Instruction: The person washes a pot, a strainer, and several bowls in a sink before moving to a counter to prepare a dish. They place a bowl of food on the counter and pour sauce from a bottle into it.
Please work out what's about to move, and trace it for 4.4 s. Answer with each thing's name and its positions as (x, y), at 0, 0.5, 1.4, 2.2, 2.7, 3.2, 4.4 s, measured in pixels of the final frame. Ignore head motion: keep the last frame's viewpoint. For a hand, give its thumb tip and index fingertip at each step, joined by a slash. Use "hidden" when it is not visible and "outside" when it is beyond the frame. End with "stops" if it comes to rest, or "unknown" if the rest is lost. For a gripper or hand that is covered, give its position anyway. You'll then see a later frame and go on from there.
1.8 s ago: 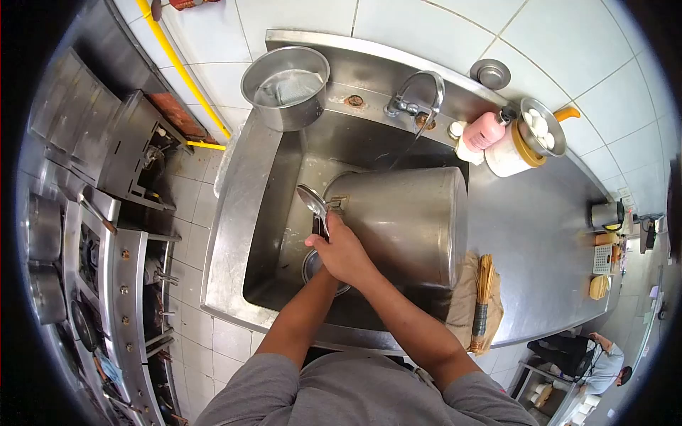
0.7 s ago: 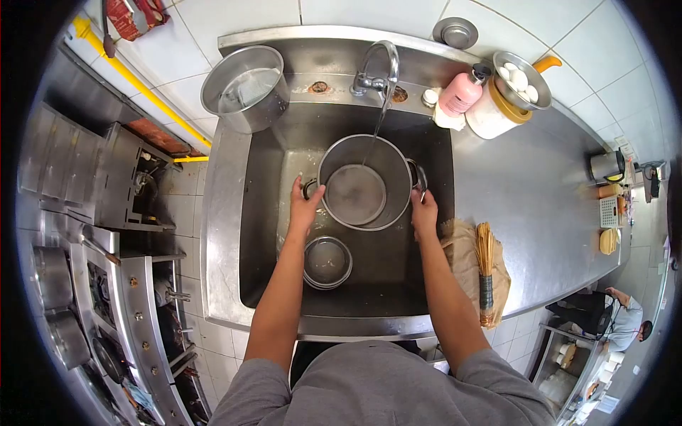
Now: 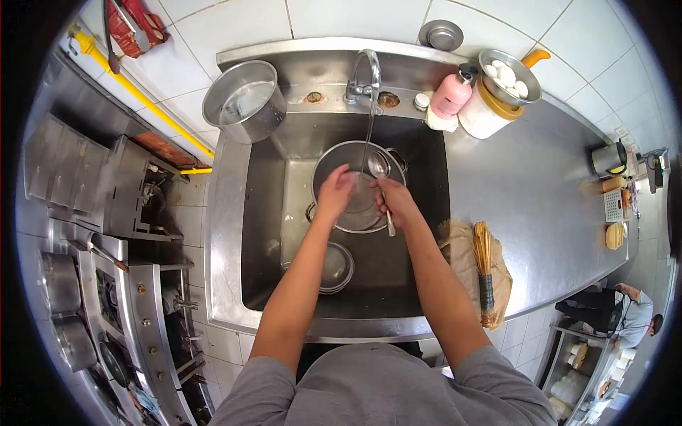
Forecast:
steel ladle: (383, 185) (384, 159) (404, 216) outside outside hidden hidden
left hand: (350, 178)/(348, 170) (379, 121)/(375, 120) (342, 98)/(345, 112) (403, 170)/(402, 167) (501, 343)/(493, 342) (481, 365)/(470, 366) (444, 368)/(439, 371)
right hand: (383, 179)/(374, 187) (380, 180)/(378, 183) (406, 249)/(407, 245) outside outside outside (496, 412)/(490, 413)

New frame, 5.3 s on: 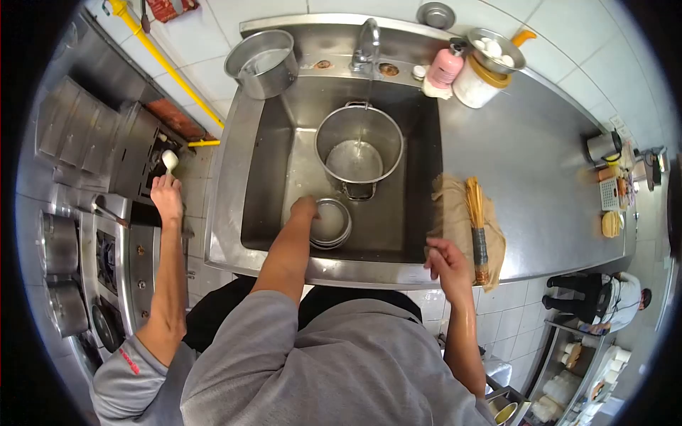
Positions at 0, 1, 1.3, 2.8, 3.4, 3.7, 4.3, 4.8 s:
soapy green scouring cloth: (264, 64) (254, 65) (254, 77) (319, 161) (366, 148) (377, 154) (393, 179) (393, 151)
small steel bowl: (328, 222) (305, 189) (275, 138) (294, 161) (349, 164) (344, 146) stops
small steel bowl: hidden (329, 225) (329, 225) (329, 225) (329, 225) (329, 223) (326, 219) (312, 175)
left hand: (317, 218)/(311, 206) (295, 198)/(304, 177) (266, 154)/(262, 146) (302, 167)/(314, 159) (314, 199)/(313, 196) (321, 198)/(321, 195) (321, 202)/(324, 199) (290, 185)/(292, 178)
right hand: (432, 252)/(429, 243) (268, 62)/(261, 57) (258, 87)/(266, 69) (312, 165)/(320, 147) (371, 153)/(374, 147) (376, 163)/(378, 148) (388, 190)/(391, 173) (384, 163)/(396, 144)

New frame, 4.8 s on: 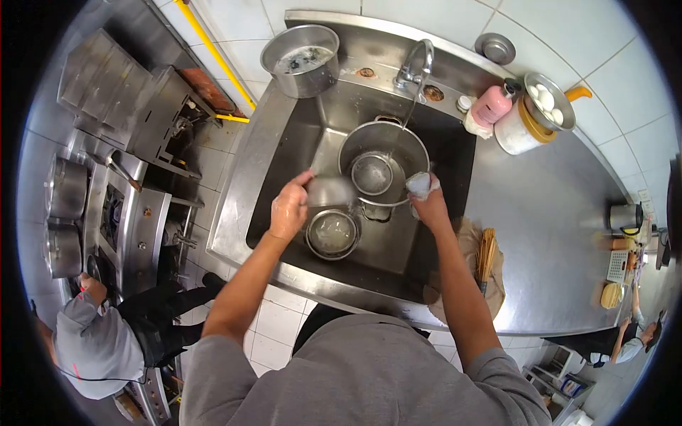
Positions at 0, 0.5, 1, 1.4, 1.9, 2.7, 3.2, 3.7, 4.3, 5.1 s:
soapy green scouring cloth: (419, 186) (353, 172) (371, 148) (424, 166) (405, 169) (386, 219) (410, 239) (397, 241) (366, 174) (403, 155)
small steel bowl: (330, 193) (347, 172) (353, 170) (389, 162) (372, 175) (372, 175) (372, 175) (372, 175) hidden hidden
small steel bowl: (332, 233) (332, 233) (332, 233) (332, 233) (337, 237) (345, 237) (329, 232) (326, 228) (360, 168) (371, 180)
left hand: (306, 199)/(309, 194) (326, 165)/(326, 157) (343, 166)/(344, 161) (353, 185)/(349, 177) (336, 212)/(331, 212) (344, 215)/(347, 209) (347, 219)/(351, 215) (316, 221)/(319, 220) (343, 156)/(345, 155) (358, 173)/(358, 164)
right hand: (407, 196)/(423, 177) (351, 187)/(357, 177) (369, 150)/(367, 138) (406, 169)/(415, 159) (397, 177)/(406, 167) (379, 226)/(385, 211) (402, 246)/(409, 232) (396, 232)/(399, 225) (370, 178)/(375, 172) (401, 154)/(387, 145)

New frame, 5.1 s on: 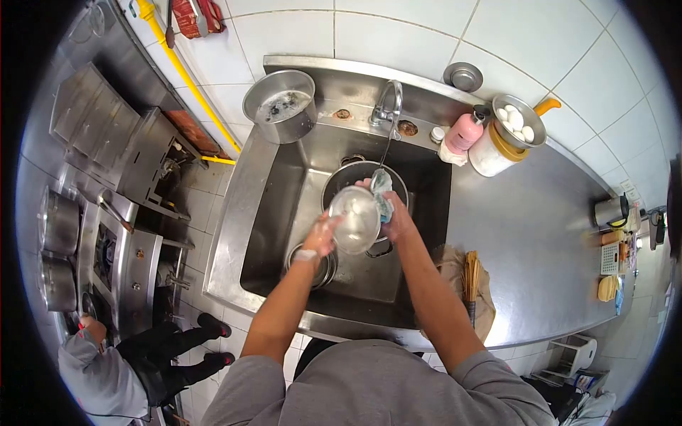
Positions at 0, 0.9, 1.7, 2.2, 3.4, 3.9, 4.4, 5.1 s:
soapy green scouring cloth: (382, 194) (382, 200) (396, 237) (370, 180) (360, 219) (370, 215) (386, 203) (389, 227)
small steel bowl: (314, 266) (315, 266) (314, 266) (355, 188) (326, 208) (336, 210) (351, 212) hidden
small steel bowl: hidden hidden hidden (318, 267) (318, 267) (318, 267) (316, 264) (346, 205)
left hand: (341, 214)/(340, 205) (299, 248)/(297, 243) (304, 261)/(315, 253) (333, 193)/(336, 187) (313, 216)/(306, 199) (313, 204)/(312, 199) (301, 252)/(302, 245) (316, 210)/(322, 188)
right hand: (379, 193)/(366, 185) (377, 209)/(385, 202) (384, 249)/(392, 231) (362, 190)/(374, 173) (351, 216)/(355, 202) (356, 214)/(366, 203) (376, 209)/(389, 199) (401, 217)/(396, 213)

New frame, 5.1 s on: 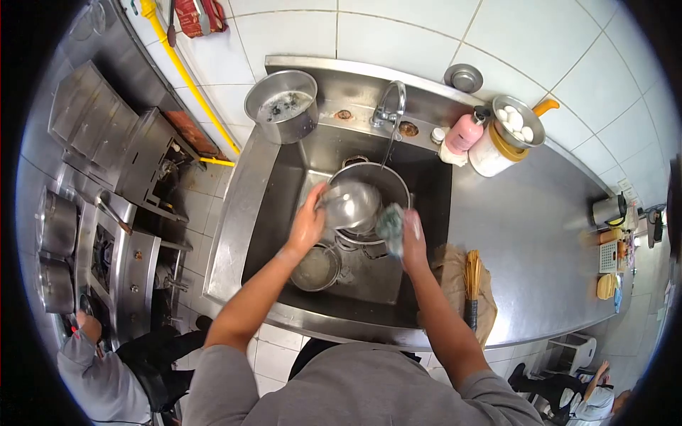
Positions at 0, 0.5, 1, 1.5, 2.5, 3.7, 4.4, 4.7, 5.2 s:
soapy green scouring cloth: (392, 227) (371, 176) (376, 161) (369, 205) (400, 238) (403, 239) (351, 203) (353, 189) (382, 203)
small steel bowl: (350, 204) (378, 183) (371, 186) (350, 218) (356, 215) stops
steel bowl: (315, 266) (315, 266) (315, 266) (315, 266) (317, 264) (310, 230) (370, 185) (380, 204) (344, 177)
left hand: (319, 210)/(326, 188) (359, 175)/(362, 176) (353, 194)/(360, 167) (343, 207)/(347, 204) (302, 251)/(301, 248) (287, 224)/(293, 213) (338, 172)/(338, 171) (357, 196)/(361, 172) (331, 191)/(316, 174)
right hand: (405, 216)/(399, 212) (377, 185)/(376, 175) (375, 173)/(372, 159) (367, 208)/(355, 202) (388, 244)/(393, 233) (408, 237)/(407, 224) (359, 202)/(356, 191) (364, 186)/(357, 178) (374, 198)/(375, 191)

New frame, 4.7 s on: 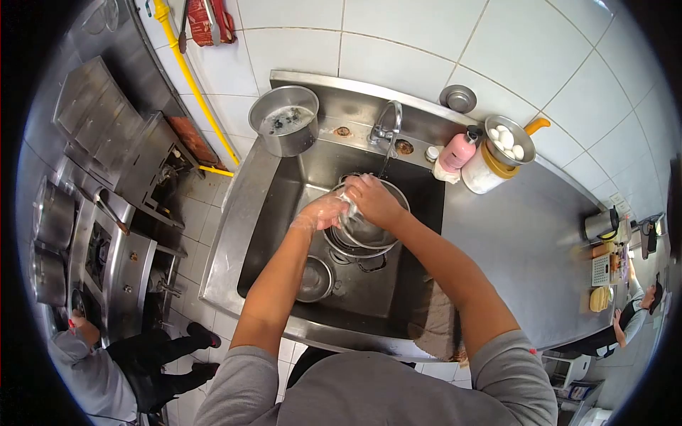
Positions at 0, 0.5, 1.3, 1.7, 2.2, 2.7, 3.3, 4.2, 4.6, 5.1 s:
soapy green scouring cloth: (350, 202) (376, 217) (363, 194) (397, 216) (403, 238) (407, 258) (387, 185) (360, 189) (366, 177) (370, 203)
steel bowl: (374, 215) (342, 189) (356, 228) (362, 222) (354, 230) (354, 230) (354, 230) (354, 230) (354, 230) hidden
small steel bowl: (312, 279) (312, 279) (312, 279) (312, 279) (318, 277) (347, 262) (366, 206) (365, 204) (368, 198) (349, 209)
left hand: (353, 209)/(357, 187) (328, 204)/(314, 187) (343, 213)/(348, 214) (318, 219)/(322, 225) (302, 255)/(299, 254) (321, 265)/(329, 264) (351, 199)/(347, 197) (349, 211)/(349, 186) (354, 211)/(349, 187) (345, 218)/(349, 211)
right hand: (359, 199)/(353, 192) (369, 212)/(370, 205) (362, 196)/(361, 190) (385, 228)/(398, 214) (393, 242)/(400, 232) (421, 243)/(404, 250) (377, 201)/(383, 194) (373, 187)/(364, 172) (368, 181)/(368, 174) (363, 201)/(372, 182)

